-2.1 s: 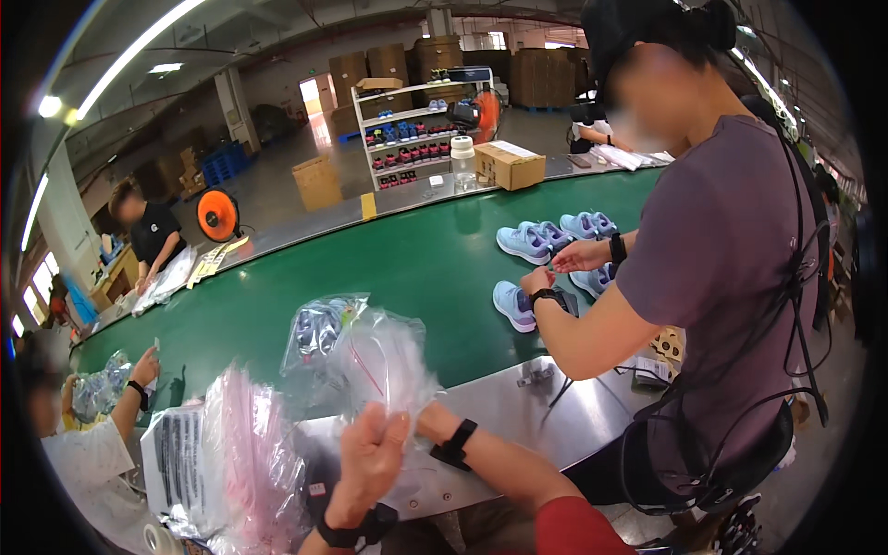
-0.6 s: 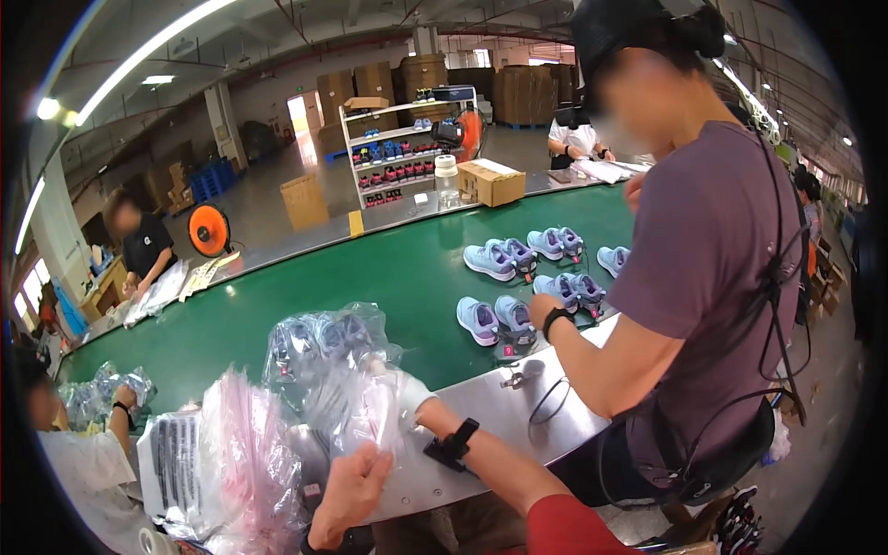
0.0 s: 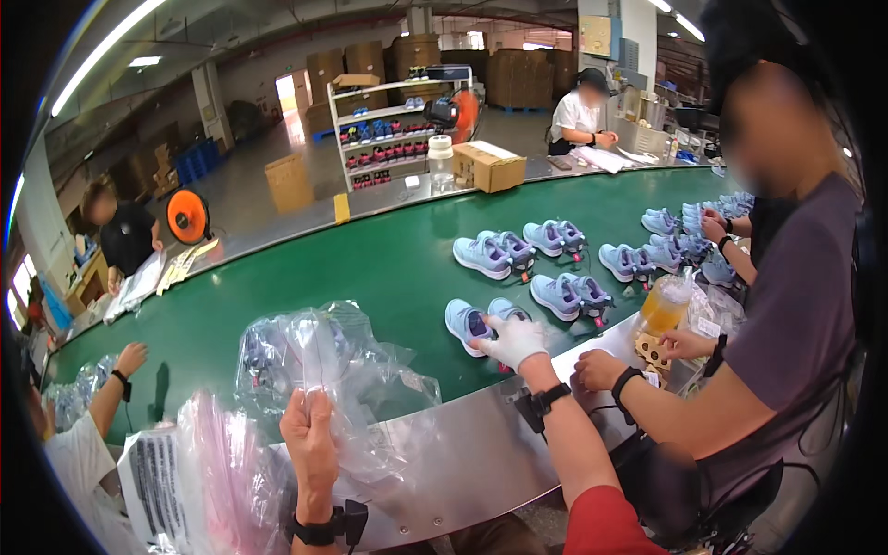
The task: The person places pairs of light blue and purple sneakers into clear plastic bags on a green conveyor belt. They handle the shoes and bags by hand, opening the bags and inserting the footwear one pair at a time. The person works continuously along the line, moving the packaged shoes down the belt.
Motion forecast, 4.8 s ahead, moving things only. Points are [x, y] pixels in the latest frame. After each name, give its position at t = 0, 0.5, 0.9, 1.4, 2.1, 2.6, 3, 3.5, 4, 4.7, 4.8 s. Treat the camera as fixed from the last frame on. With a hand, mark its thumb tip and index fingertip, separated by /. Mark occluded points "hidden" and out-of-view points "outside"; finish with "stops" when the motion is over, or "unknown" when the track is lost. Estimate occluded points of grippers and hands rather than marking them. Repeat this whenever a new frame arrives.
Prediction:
light blue and purple sneaker pair: [486, 327] [469, 318] [357, 419] [373, 424] [375, 331] [344, 341] stops
light blue and purple sneaker pair: [493, 254] [493, 254] [493, 254] [493, 254] [493, 254] [493, 254] [493, 254] [493, 254] [456, 250] [398, 260] [404, 265]
clear plastic bag: [372, 402] [362, 409] [374, 423] [387, 428] [387, 336] [349, 337] stops
clear plastic bag: hidden hidden hidden hidden hidden [438, 513] outside [407, 445] [373, 347] [345, 385] [335, 430]
left hand: [320, 395]/[326, 412] [314, 393]/[324, 396] [427, 430]/[424, 432] [419, 476]/[422, 472] [354, 399]/[361, 395] [345, 415]/[357, 405] [324, 436]/[336, 445] [304, 435]/[314, 458] [313, 427]/[316, 420] [318, 416]/[326, 416] [312, 412]/[322, 413]
right hand: [475, 342]/[489, 324] [514, 319]/[493, 323] [390, 459]/[381, 443] [387, 423]/[376, 416] [360, 348]/[358, 346] [392, 443]/[396, 435] [466, 413]/[470, 402] [366, 452]/[364, 439] [442, 275]/[455, 263] [450, 253]/[430, 265] [489, 271]/[448, 273]

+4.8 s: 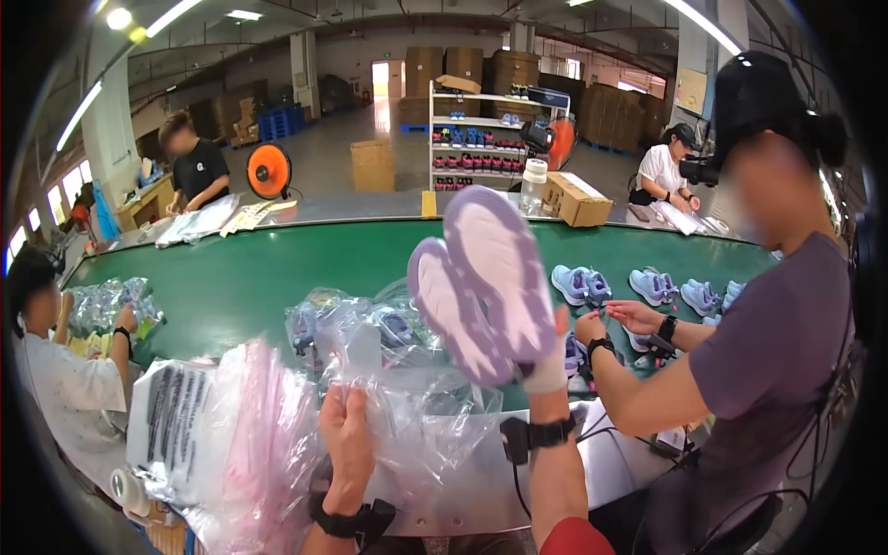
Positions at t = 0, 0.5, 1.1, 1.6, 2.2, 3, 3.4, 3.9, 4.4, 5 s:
light blue and purple sneaker pair: [481, 284] [456, 442] [430, 433] [439, 313] [440, 332] stops
light blue and purple sneaker pair: [574, 354] [574, 354] [574, 354] [574, 354] [574, 354] [574, 354] [574, 354] [574, 354] [574, 354] [530, 346]
clear plastic bag: [416, 409] [400, 451] [461, 432] [442, 333] stops
clear plastic bag: hidden hidden hidden hidden [404, 436] [419, 451] [453, 473] [478, 443] [474, 422] [494, 382]
left hand: [361, 388]/[370, 391] [368, 391]/[373, 404] [526, 452]/[516, 448] [457, 437]/[448, 431] [357, 388]/[366, 382] [370, 403]/[380, 401] [401, 415]/[412, 416] [461, 418]/[462, 427] [456, 432]/[450, 433] [449, 368]/[437, 374]
right hand: [552, 310]/[516, 301] [495, 457]/[508, 446] [432, 430]/[427, 425] [425, 324]/[429, 316] [494, 407]/[500, 412] [568, 415]/[558, 429] [486, 445]/[490, 454] [521, 454]/[528, 435] [453, 435]/[451, 428] [516, 374]/[529, 364]

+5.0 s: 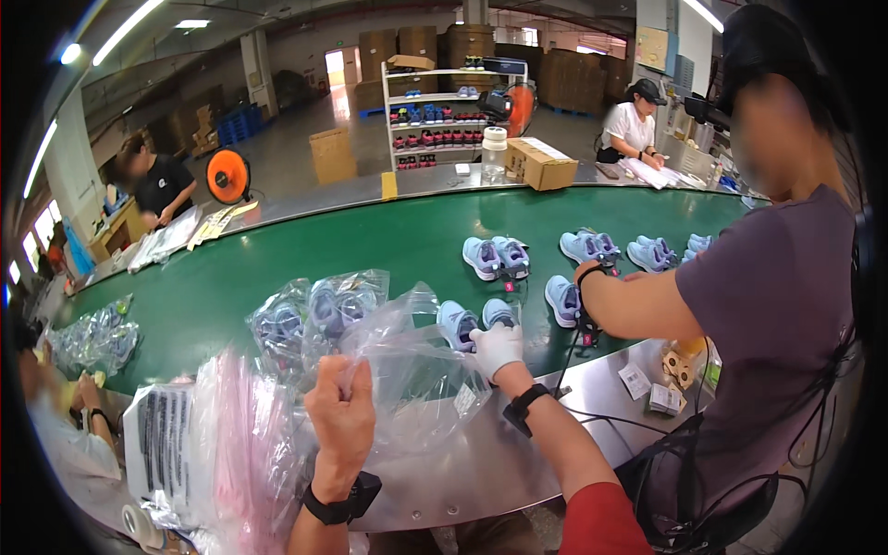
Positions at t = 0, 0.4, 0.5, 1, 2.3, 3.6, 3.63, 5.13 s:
light blue and purple sneaker pair: [476, 323] [501, 312] [501, 371] [400, 431] [337, 324] stops
light blue and purple sneaker pair: [495, 257] [495, 257] [495, 257] [495, 257] [495, 257] [441, 257] [439, 259] [384, 386]
clear plastic bag: [413, 372] [393, 393] [390, 392] [405, 416] [302, 348] stops
clear plastic bag: hidden hidden hidden hidden [390, 424] [376, 396] [375, 396] [385, 387]
left hand: [365, 362]/[355, 369] [351, 364]/[347, 378] [354, 364]/[351, 377] [420, 376]/[418, 366] [345, 387]/[353, 384] [328, 395]/[327, 404] [327, 396]/[327, 403] [430, 442]/[428, 434]
right hand: [464, 354]/[478, 341] [545, 328]/[518, 320] [537, 374]/[519, 350] [409, 470]/[402, 450] [399, 398]/[405, 410] [432, 275]/[441, 260] [433, 273]/[445, 256] [436, 401]/[432, 379]

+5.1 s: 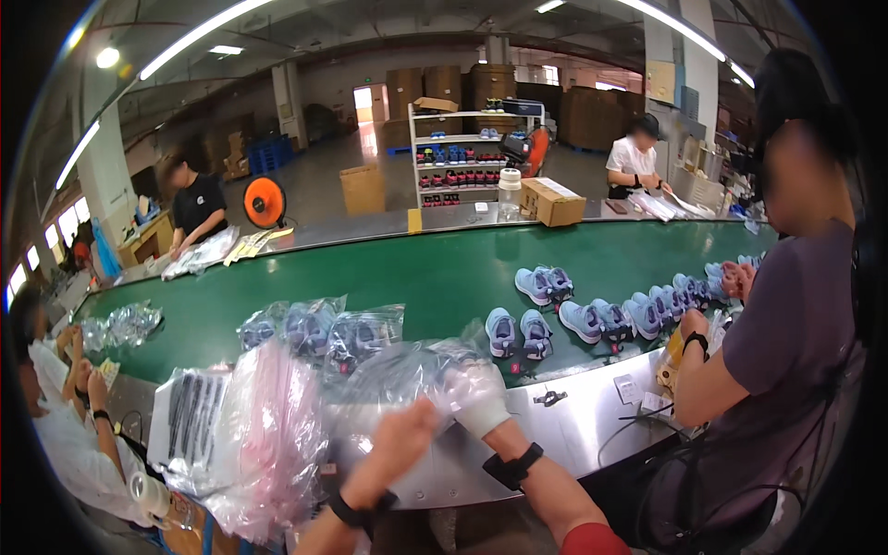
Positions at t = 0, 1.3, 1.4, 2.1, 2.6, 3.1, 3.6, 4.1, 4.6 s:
light blue and purple sneaker pair: [409, 377] [347, 334] stops
light blue and purple sneaker pair: [518, 333] [518, 333] [518, 333] [495, 327] [505, 328] [441, 387] [445, 372] [398, 333] [398, 333]
clear plastic bag: [409, 382] [352, 336] stops
clear plastic bag: hidden [413, 392] [416, 387] [425, 386] [424, 390] [436, 379] [434, 382] [405, 339] [405, 339]
clear plastic bag: hidden hidden hidden hidden hidden hidden hidden [400, 423] [440, 426]
left hand: [443, 422]/[441, 416] [401, 381]/[402, 385] [429, 391]/[430, 394] [389, 357]/[385, 360] [389, 358]/[387, 362] [474, 378]/[470, 374] [485, 432]/[475, 428] [381, 378]/[381, 379] [397, 385]/[395, 384]
right hand: [452, 399]/[451, 381] [454, 413]/[457, 394] [447, 421]/[447, 403] [483, 337]/[498, 322] [542, 322]/[524, 324] [440, 433]/[444, 419] [429, 368]/[426, 358] [451, 390]/[453, 397] [481, 381]/[489, 378]

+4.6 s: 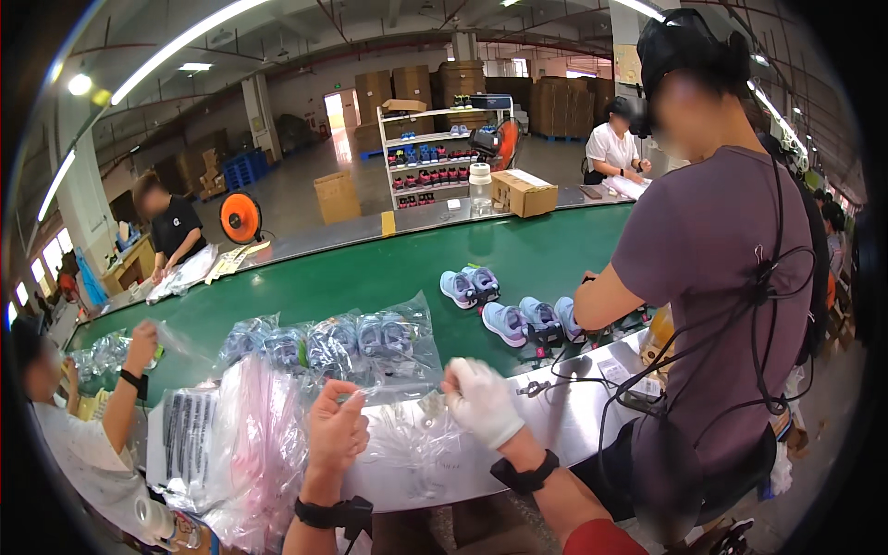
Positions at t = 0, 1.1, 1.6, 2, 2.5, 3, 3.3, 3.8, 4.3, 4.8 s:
light blue and purple sneaker pair: [469, 286] [469, 286] [456, 288] [474, 264] [405, 394] [382, 381] [393, 361] [372, 324] stops
clear plastic bag: [405, 430] [393, 356] [421, 356] [413, 360] [401, 380] [394, 376] [416, 377] [404, 316] [374, 329] [374, 329]
left hand: [358, 393]/[357, 392] [348, 345]/[347, 348] [373, 362]/[376, 365] [362, 338]/[365, 340] [452, 340]/[451, 338] [464, 327]/[461, 328] [529, 405]/[531, 399] [360, 444]/[332, 400] [273, 431]/[257, 425] [281, 411]/[263, 419]
right hand: [442, 382]/[450, 379] [426, 354]/[419, 356] [450, 307]/[459, 297] [516, 269]/[490, 263] [417, 434]/[406, 412] [401, 413]/[395, 391] [402, 399]/[405, 381] [400, 361]/[407, 358] [367, 388]/[364, 382] [289, 413]/[288, 409]

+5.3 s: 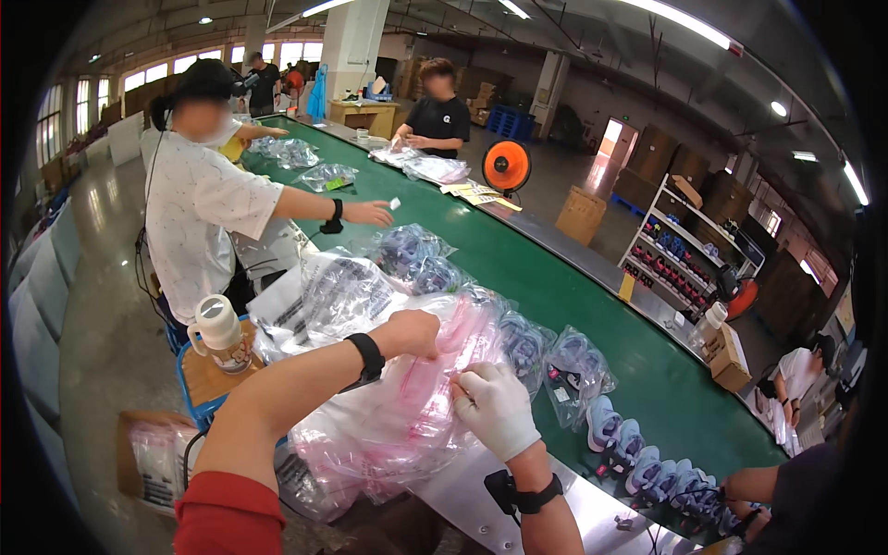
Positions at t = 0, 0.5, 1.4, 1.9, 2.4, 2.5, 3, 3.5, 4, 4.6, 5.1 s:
light blue and purple sneaker pair: [612, 434] [612, 434] [612, 434] [612, 434] [612, 434] [612, 434] [612, 434] [612, 434] [612, 434] [576, 405] [650, 454]
bunch of clear bags with pink strips: [423, 364] [384, 329] [350, 309] [457, 233] [658, 334] [634, 421] [606, 478] [584, 438] [496, 429] [491, 444] [548, 452]
left hand: [434, 358]/[417, 341] [395, 327]/[393, 329] [345, 275]/[344, 288] [494, 159]/[475, 173] [720, 317]/[703, 311] [711, 408]/[694, 403] [633, 433]/[626, 446] [599, 405]/[586, 411] [509, 399]/[507, 403] [491, 420]/[483, 447] [558, 410]/[540, 435]
right hand: [460, 389]/[464, 384] [478, 378]/[479, 364] [403, 390]/[408, 360] [499, 409]/[499, 389] [662, 449]/[635, 425] [670, 455]/[641, 442] [619, 478]/[609, 488] [633, 489]/[649, 484] [514, 473]/[510, 463] [556, 415]/[568, 414] [682, 468]/[660, 449]

